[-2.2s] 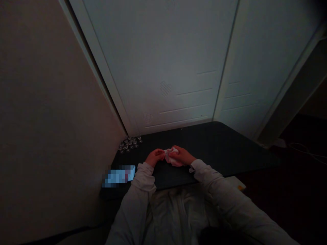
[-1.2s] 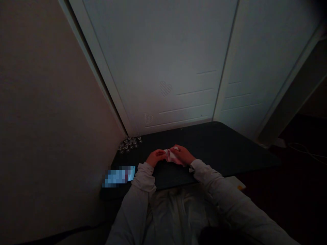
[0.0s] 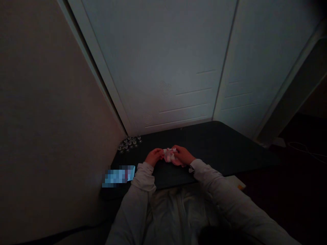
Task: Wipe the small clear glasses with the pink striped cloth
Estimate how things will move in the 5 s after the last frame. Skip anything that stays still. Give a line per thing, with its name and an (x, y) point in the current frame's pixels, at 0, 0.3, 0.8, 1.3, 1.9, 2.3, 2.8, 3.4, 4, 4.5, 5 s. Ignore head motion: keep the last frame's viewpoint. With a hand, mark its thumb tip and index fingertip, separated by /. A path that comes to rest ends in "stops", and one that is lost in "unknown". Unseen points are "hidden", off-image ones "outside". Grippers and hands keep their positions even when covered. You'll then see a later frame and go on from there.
small clear stemmed glass: hidden hidden (163, 147) (166, 150) (190, 134) (197, 132) (197, 132) (204, 129) stops
small clear stemmed glass: hidden hidden hidden hidden hidden hidden hidden hidden hidden (136, 145) (146, 144)
left hand: (163, 151)/(163, 152) (163, 152)/(163, 151) (158, 149)/(160, 148) (162, 150)/(163, 151) (162, 150)/(163, 150) (162, 150)/(163, 151) (162, 151)/(163, 151) (161, 151)/(162, 151) (146, 148)/(141, 145) (146, 146)/(141, 146) (153, 149)/(151, 147)
right hand: (173, 153)/(172, 153) (174, 153)/(171, 152) (176, 146)/(173, 141) (168, 156)/(166, 146) (188, 133)/(190, 132) (196, 136)/(197, 131) (195, 141)/(194, 138) (200, 136)/(202, 133) (180, 145)/(179, 144) (181, 144)/(180, 145) (171, 148)/(170, 146)

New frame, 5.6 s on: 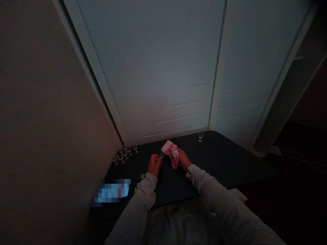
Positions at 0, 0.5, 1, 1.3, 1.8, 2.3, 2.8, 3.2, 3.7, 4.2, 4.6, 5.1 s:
pink striped cloth: (171, 152) (166, 159) (167, 159) (167, 161) (168, 161) (168, 162) (168, 162) (168, 162) (168, 161) (168, 162) (168, 162) (169, 160)
right hand: (173, 149)/(170, 151) (164, 154)/(164, 155) (165, 156)/(165, 156) (165, 158)/(166, 158) (165, 159)/(165, 159) (167, 157)/(165, 158) (165, 158)/(165, 158) (166, 156)/(165, 157) (166, 158)/(165, 156) (163, 161)/(164, 157) (165, 158)/(164, 157) (168, 154)/(166, 157)

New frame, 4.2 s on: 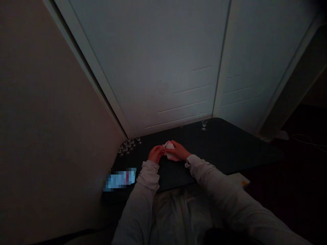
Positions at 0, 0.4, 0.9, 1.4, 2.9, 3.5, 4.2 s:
right hand: (166, 150)/(167, 147) (168, 147)/(167, 146) (171, 143)/(169, 147) (168, 146)/(169, 147) (169, 145)/(169, 146) (172, 143)/(169, 147) (169, 145)/(169, 144)

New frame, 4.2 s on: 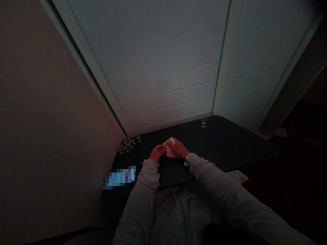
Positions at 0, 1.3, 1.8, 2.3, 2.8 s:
right hand: (169, 143)/(169, 143) (174, 138)/(170, 142) (170, 142)/(169, 142) (169, 144)/(169, 143) (170, 142)/(169, 143)

